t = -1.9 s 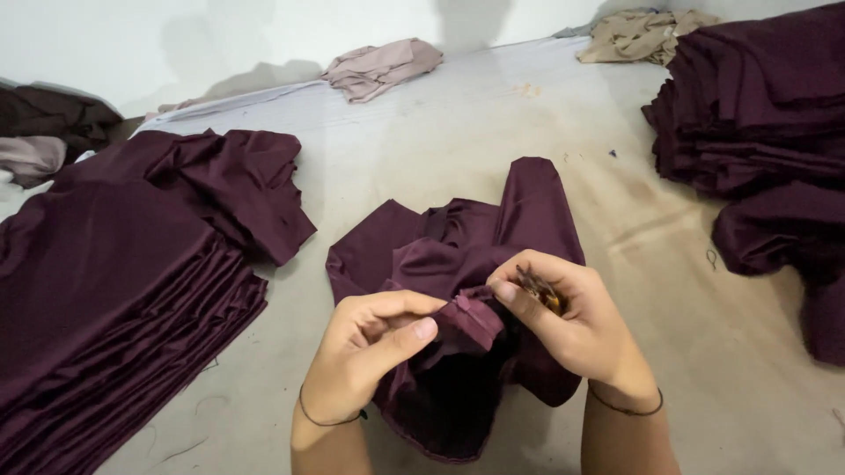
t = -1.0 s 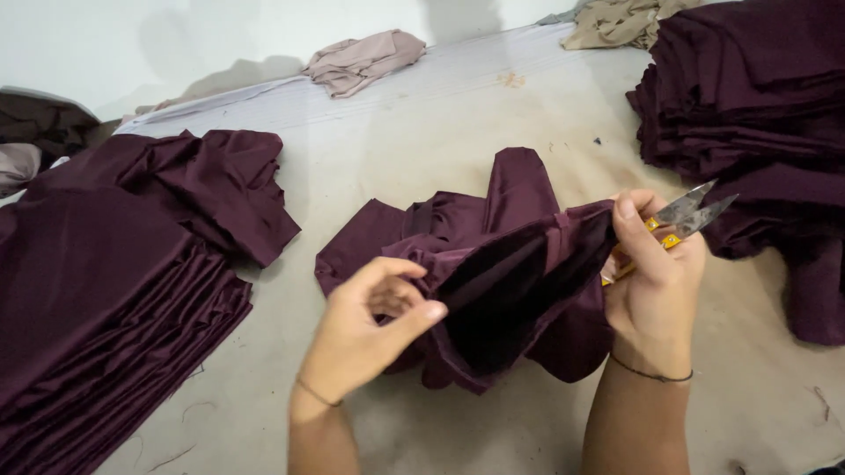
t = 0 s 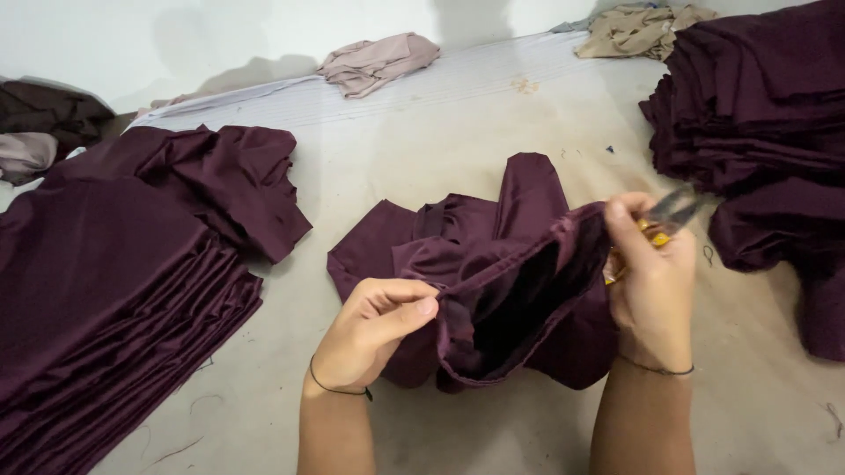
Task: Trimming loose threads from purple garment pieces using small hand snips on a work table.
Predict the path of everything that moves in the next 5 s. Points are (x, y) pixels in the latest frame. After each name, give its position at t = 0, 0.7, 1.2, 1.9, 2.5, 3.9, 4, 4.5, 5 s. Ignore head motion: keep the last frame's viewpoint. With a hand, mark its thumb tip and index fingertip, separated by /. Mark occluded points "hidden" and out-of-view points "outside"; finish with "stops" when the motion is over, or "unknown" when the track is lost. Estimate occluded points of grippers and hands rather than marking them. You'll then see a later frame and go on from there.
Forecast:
purple satin garment: (486, 280) (464, 277) (461, 254) (456, 251) (492, 307) (435, 322) (436, 322) (449, 316) (442, 311)
yellow-handled thread snips: (656, 230) (514, 264) (584, 232) (603, 235) (647, 219) (513, 260) (502, 276) (508, 243) (531, 241)
left hand: (438, 303)/(430, 329) (333, 237)/(348, 249) (344, 253)/(344, 249) (326, 261)/(339, 244) (457, 319)/(443, 285) (376, 250)/(392, 233) (379, 249)/(391, 233) (422, 244)/(405, 237) (402, 249)/(415, 263)
right hand: (615, 206)/(616, 216) (504, 279)/(498, 271) (566, 222)/(549, 187) (586, 219)/(566, 192) (627, 207)/(614, 237) (469, 279)/(448, 240) (466, 303)/(433, 253) (496, 257)/(479, 254) (486, 242)/(481, 231)

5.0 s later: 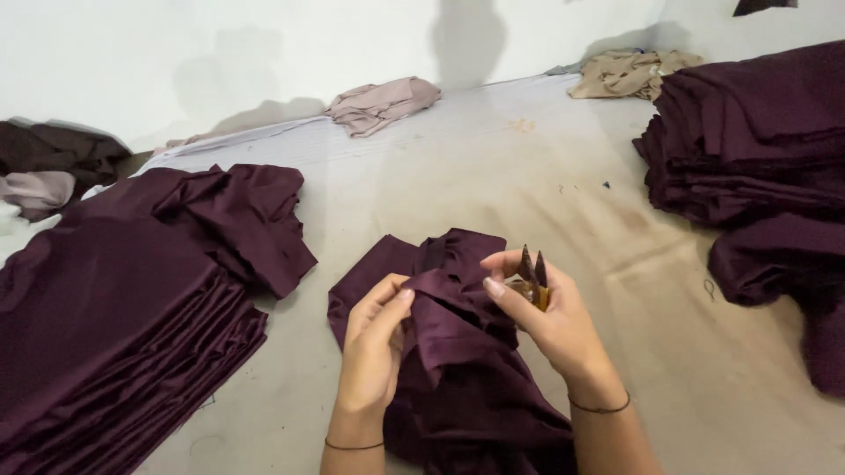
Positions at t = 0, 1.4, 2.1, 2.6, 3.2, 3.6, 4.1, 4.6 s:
purple satin garment: (449, 354) (450, 356) (464, 361) (460, 359) (461, 359) (445, 359) (453, 362) (455, 359)
yellow-handled thread snips: (535, 282) (524, 298) (552, 291) (512, 314) (520, 318) (506, 322) (533, 282) (506, 292)
left hand: (409, 291)/(421, 305) (414, 312)/(411, 262) (456, 321)/(456, 320) (450, 323)/(441, 340) (462, 329)/(450, 346) (431, 295)/(431, 299) (434, 308)/(432, 306) (396, 285)/(394, 271)
right hand: (491, 283)/(485, 272) (481, 306)/(481, 309) (522, 272)/(494, 283) (481, 319)/(485, 309) (483, 316)/(487, 316) (454, 339)/(471, 324) (508, 271)/(500, 262) (500, 285)/(508, 295)

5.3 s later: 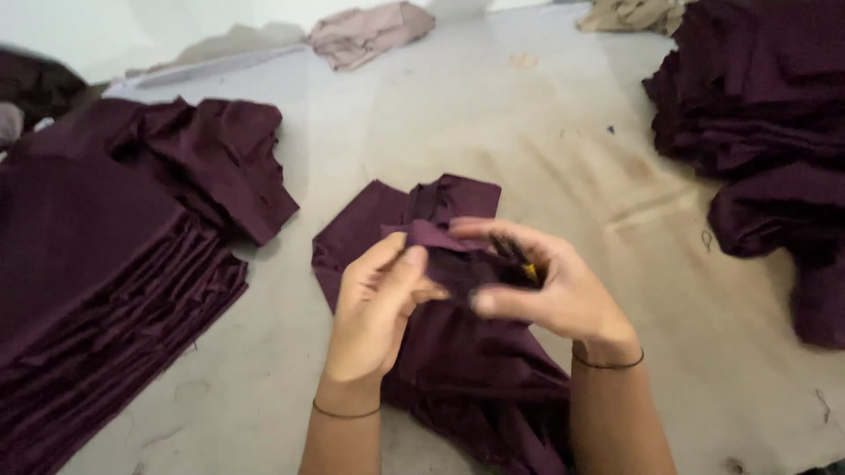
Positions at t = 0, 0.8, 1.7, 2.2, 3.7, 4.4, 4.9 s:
purple satin garment: (446, 323) (468, 325) (454, 335) (463, 321) (454, 313) stops
yellow-handled thread snips: (519, 261) (575, 205) (443, 300) (499, 247) (511, 219) (504, 246) (520, 239)
left hand: (423, 251)/(425, 273) (339, 261)/(329, 247) (268, 287)/(282, 296) (449, 255)/(452, 243) (368, 216)/(380, 226) (362, 228)/(372, 243) (358, 232)/(381, 228)
right hand: (473, 303)/(457, 236) (547, 205)/(552, 200) (428, 346)/(438, 328) (479, 209)/(466, 242) (483, 221)/(480, 219) (494, 223)/(488, 240) (497, 201)/(479, 213)

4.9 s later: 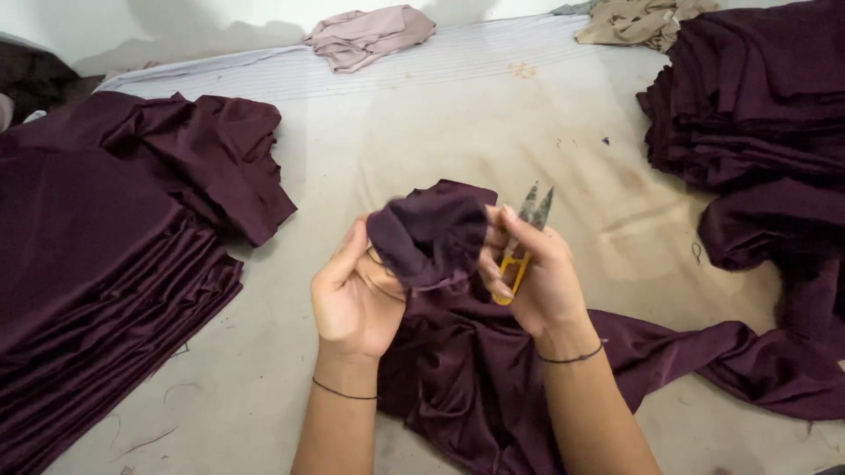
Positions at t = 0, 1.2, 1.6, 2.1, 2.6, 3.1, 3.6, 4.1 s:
purple satin garment: (456, 317) (462, 312) (463, 321) (469, 325) (469, 327) (467, 328) (474, 328) (464, 331)
yellow-handled thread snips: (522, 245) (533, 233) (514, 253) (531, 231) (469, 262) (467, 262) (710, 228) (523, 246)
left hand: (360, 234)/(384, 231) (383, 230)/(404, 221) (441, 265)/(405, 190) (457, 278)/(457, 273) (448, 270)/(453, 261) (456, 274)/(460, 265) (307, 227)/(242, 193) (382, 256)/(380, 257)
right hand: (500, 208)/(482, 219) (485, 231)/(487, 224) (459, 270)/(462, 261) (505, 225)/(477, 217) (477, 261)/(459, 256) (475, 263)/(467, 263) (758, 188)/(685, 180) (508, 265)/(515, 262)

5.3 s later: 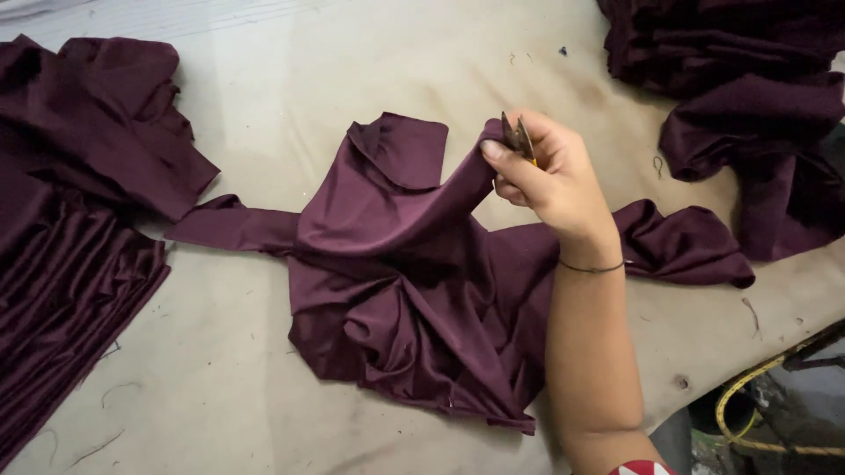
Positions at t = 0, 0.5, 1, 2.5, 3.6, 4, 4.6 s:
purple satin garment: (422, 270) (425, 251) (445, 273) (441, 260) (446, 264) (439, 262) (434, 275)
yellow-handled thread snips: (520, 142) (533, 150) (552, 191) (590, 107) (607, 138) (619, 133) (625, 137)
right hand: (490, 148)/(495, 154) (495, 157)/(517, 175) (491, 205)/(485, 214) (550, 118)/(551, 99) (551, 140)/(562, 148) (562, 126)/(573, 142) (565, 146)/(567, 113)

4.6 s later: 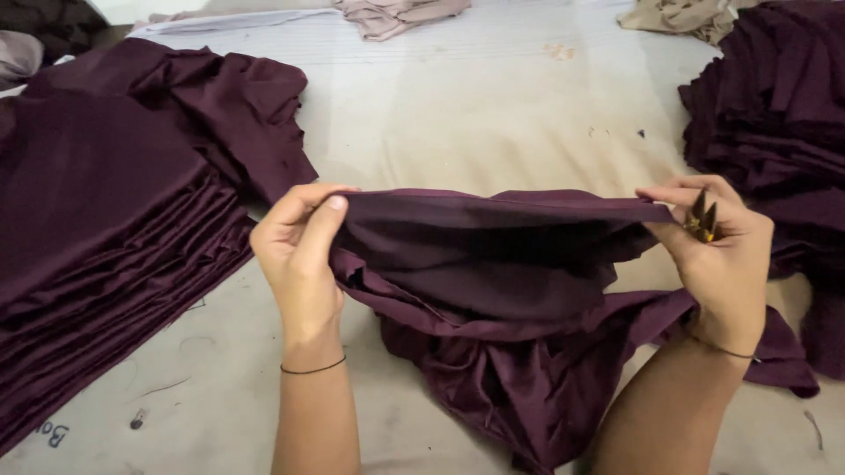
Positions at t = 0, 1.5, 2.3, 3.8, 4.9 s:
purple satin garment: (502, 303) (533, 326) (523, 328) (533, 325) (539, 316)
yellow-handled thread snips: (700, 220) (551, 293) (547, 291) (737, 218) (738, 248)
left hand: (341, 199)/(353, 198) (467, 261)/(471, 275) (471, 269)/(473, 279) (440, 272)/(457, 272) (453, 264)/(476, 253)
right hand: (639, 217)/(647, 189) (499, 286)/(507, 277) (501, 292)/(506, 281) (702, 190)/(695, 207) (673, 209)/(679, 217)

